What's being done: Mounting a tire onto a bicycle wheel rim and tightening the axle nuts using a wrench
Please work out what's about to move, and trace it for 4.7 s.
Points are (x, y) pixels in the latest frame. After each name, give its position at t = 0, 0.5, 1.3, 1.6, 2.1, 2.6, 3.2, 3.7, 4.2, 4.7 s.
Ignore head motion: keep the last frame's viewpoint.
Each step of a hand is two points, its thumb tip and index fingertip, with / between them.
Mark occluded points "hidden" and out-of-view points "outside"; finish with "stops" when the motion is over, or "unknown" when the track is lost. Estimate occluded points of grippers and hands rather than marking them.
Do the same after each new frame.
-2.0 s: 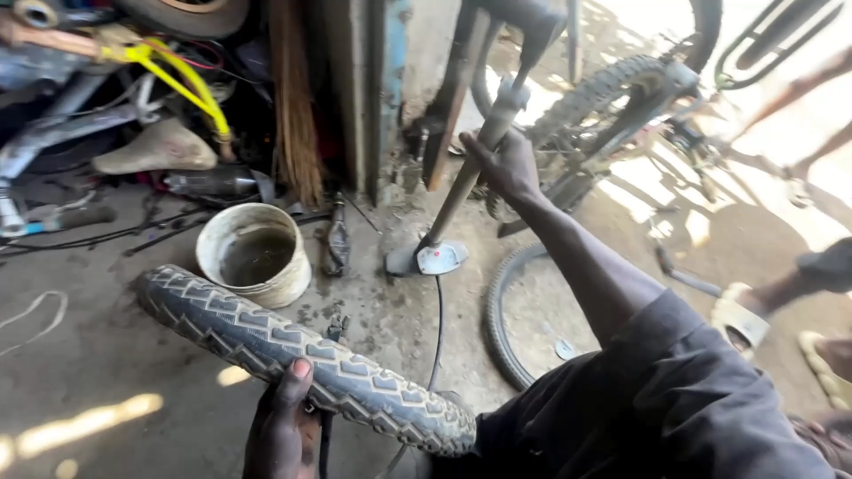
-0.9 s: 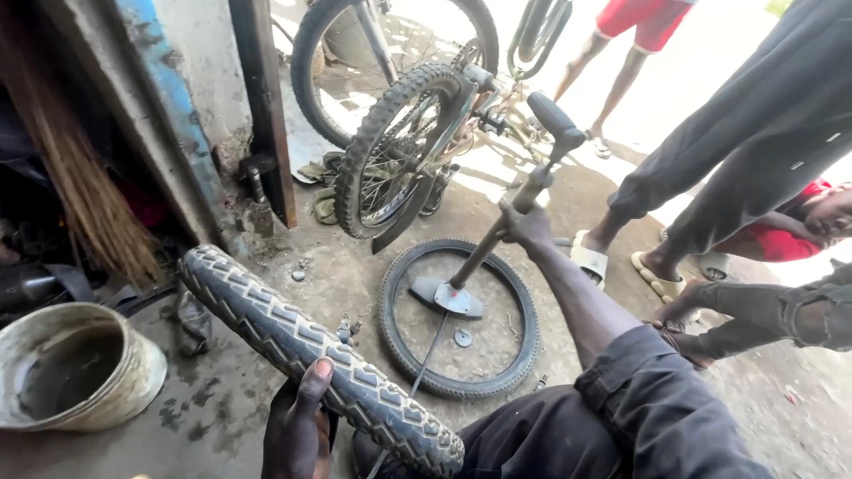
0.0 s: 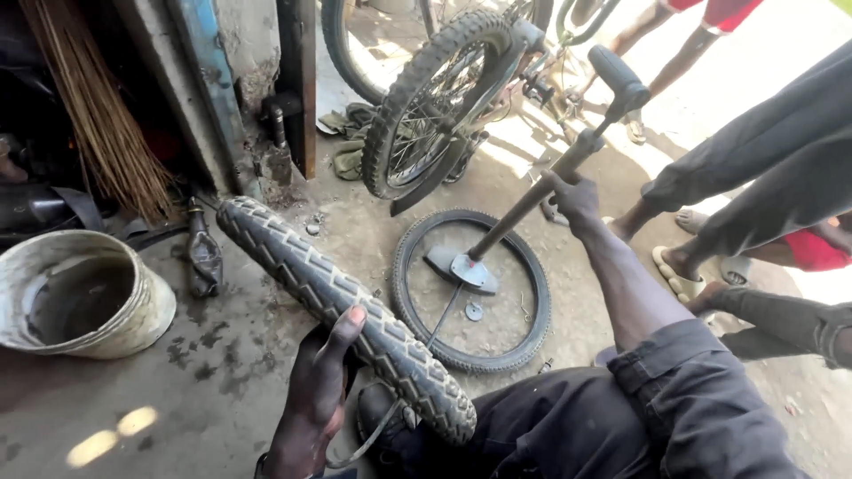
small spoked bicycle wheel with treaded tire: (346, 322) (348, 316) (349, 315) (360, 312) (352, 312) (377, 286) (367, 296) (387, 280) (371, 306) (372, 312)
left hand: (353, 313)/(373, 307) (355, 304)/(374, 294) (349, 257)/(375, 286) (349, 256)/(353, 277) (344, 259)/(357, 267) (375, 259)/(380, 266) (359, 251)/(381, 260) (379, 245)/(395, 248) (374, 258)/(386, 262) (368, 256)/(388, 272)
right hand: (548, 174)/(550, 179) (540, 193)/(548, 203) (378, 298)/(389, 287) (367, 313)/(383, 297) (361, 310)/(368, 292) (377, 259)/(385, 255) (385, 271)/(389, 265) (413, 252)/(413, 247) (395, 276)/(401, 271) (389, 280)/(397, 272)

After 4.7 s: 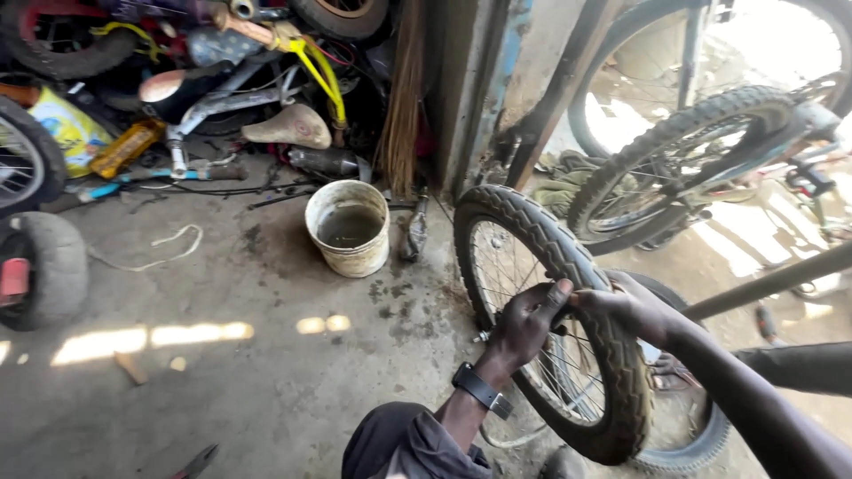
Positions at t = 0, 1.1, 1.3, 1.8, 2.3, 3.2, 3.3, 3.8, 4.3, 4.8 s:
small spoked bicycle wheel with treaded tire: (550, 326) (556, 308) (559, 309) (559, 312) (563, 311) (560, 312) (560, 311) (564, 318) (574, 312) (585, 314)
left hand: (568, 278)/(572, 298) (565, 325)/(557, 302) (566, 325)/(560, 305) (572, 327)/(561, 306) (574, 327)/(564, 307) (570, 325)/(560, 304) (569, 325)/(561, 304) (521, 249)/(505, 203) (509, 217)/(534, 199) (484, 218)/(519, 198)
right hand: (575, 304)/(577, 301) (585, 298)/(584, 296) (584, 300)/(585, 299) (582, 303)/(584, 301) (584, 302)/(588, 302) (585, 300)/(582, 296) (586, 300)/(583, 296) (600, 323)/(596, 314) (649, 326)/(601, 297) (661, 328)/(624, 311)

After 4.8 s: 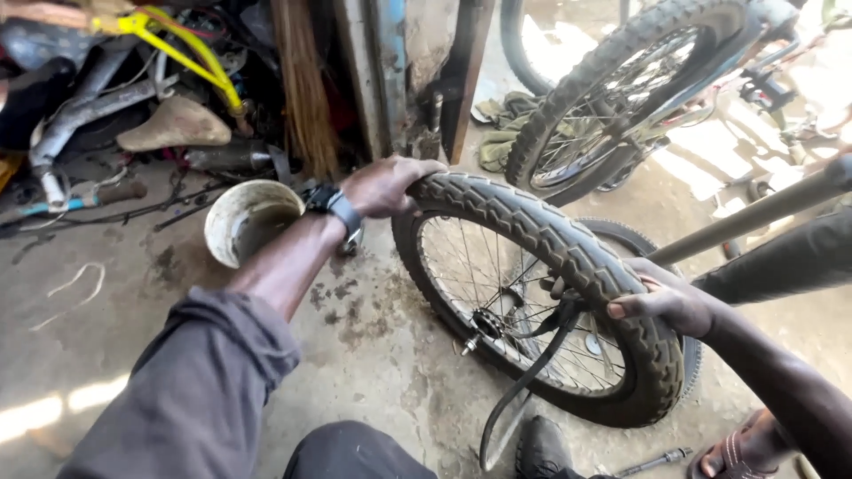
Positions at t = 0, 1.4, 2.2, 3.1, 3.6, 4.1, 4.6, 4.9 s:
small spoked bicycle wheel with treaded tire: (535, 301) (532, 301) (529, 284) (521, 287) (517, 287) (515, 286) (513, 292) (514, 294)
left hand: (410, 202)/(447, 172) (454, 346)/(448, 327) (441, 369)/(432, 351) (442, 367)/(434, 351) (443, 361)/(438, 347) (446, 360)/(443, 347) (451, 352)/(447, 345) (443, 337)/(441, 339)
right hand: (619, 310)/(579, 289) (612, 278)/(575, 249) (588, 251)/(575, 244) (576, 251)/(570, 245) (570, 255)/(564, 249) (571, 255)/(559, 247) (554, 265)/(544, 254) (547, 274)/(535, 260)

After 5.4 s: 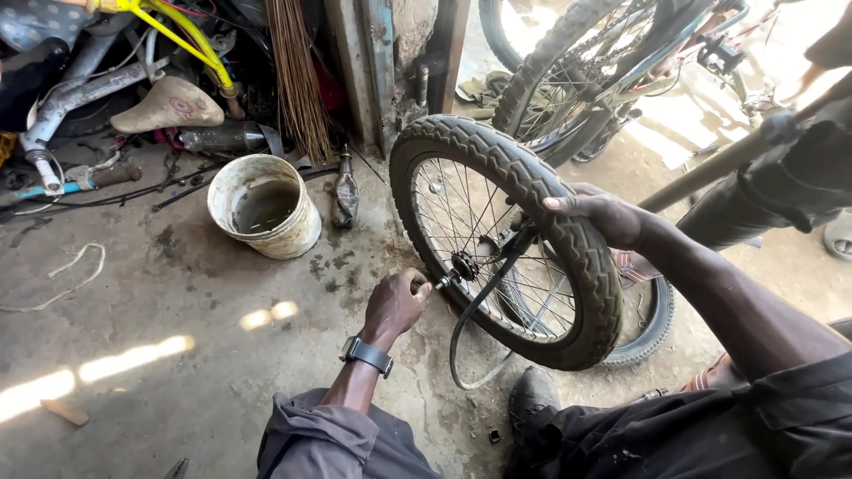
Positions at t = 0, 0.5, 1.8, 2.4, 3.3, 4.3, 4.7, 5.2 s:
small spoked bicycle wheel with treaded tire: (503, 243) (486, 269) (445, 295) (416, 303) (365, 316) (391, 303) (401, 298) (408, 302)
left hand: (428, 288)/(427, 288) (464, 185)/(452, 205) (404, 250)/(427, 265) (407, 260)/(406, 271) (271, 281)/(333, 279) (292, 335)/(343, 300) (298, 335)/(340, 322) (311, 344)/(353, 322)
right hand: (546, 210)/(537, 215) (504, 260)/(504, 241) (429, 295)/(441, 285) (377, 324)/(388, 243) (458, 286)/(459, 263) (441, 186)/(414, 163) (453, 202)/(439, 173) (477, 198)/(462, 167)

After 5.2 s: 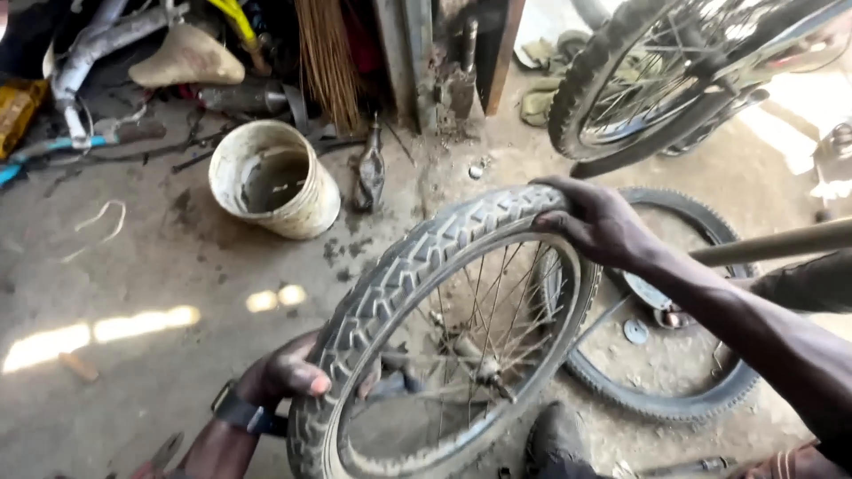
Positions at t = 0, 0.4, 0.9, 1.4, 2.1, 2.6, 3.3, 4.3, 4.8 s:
small spoked bicycle wheel with treaded tire: (443, 339) (459, 275) (471, 299) (470, 288) (447, 289) (445, 280) (470, 293) (450, 285) (442, 296)
left hand: (321, 382)/(377, 352) (313, 362)/(346, 298) (367, 353)/(398, 323) (365, 360)/(369, 336) (315, 335)/(314, 301) (253, 347)/(250, 336) (493, 238)/(435, 162) (451, 238)/(442, 199) (432, 261)/(428, 207)
right hand: (547, 217)/(534, 174) (601, 209)/(570, 133) (587, 235)/(555, 158) (587, 229)/(555, 151) (527, 249)/(506, 174) (553, 240)/(515, 154) (559, 240)/(509, 147) (517, 243)/(510, 195) (487, 260)/(484, 195)

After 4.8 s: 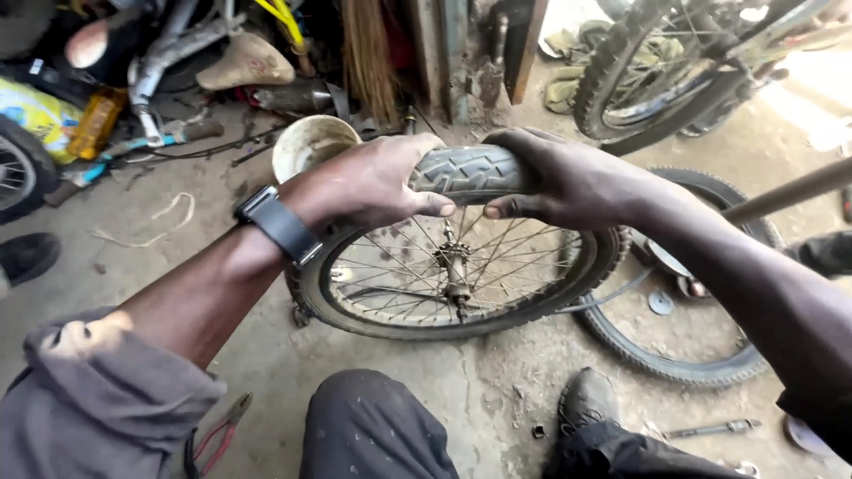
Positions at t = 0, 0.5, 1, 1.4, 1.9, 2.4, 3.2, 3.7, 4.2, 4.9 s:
small spoked bicycle wheel with treaded tire: (455, 246) (468, 243) (451, 246) (453, 231) (451, 220) (441, 237) (406, 230) (405, 236) (386, 234) (404, 224)
left hand: (445, 213)/(441, 166) (449, 177)/(444, 142) (459, 181)/(444, 143) (467, 166)/(447, 119) (471, 150)/(453, 113) (469, 172)/(441, 140) (396, 169)/(400, 127) (384, 154)/(377, 120) (363, 177)/(347, 121) (386, 165)/(346, 121)
right hand: (495, 209)/(492, 151) (495, 178)/(497, 127) (491, 181)/(486, 129) (522, 179)/(506, 112) (515, 159)/(513, 104) (491, 169)/(489, 115) (484, 165)/(472, 115) (474, 145)/(480, 116) (491, 184)/(491, 132) (499, 185)/(494, 130)

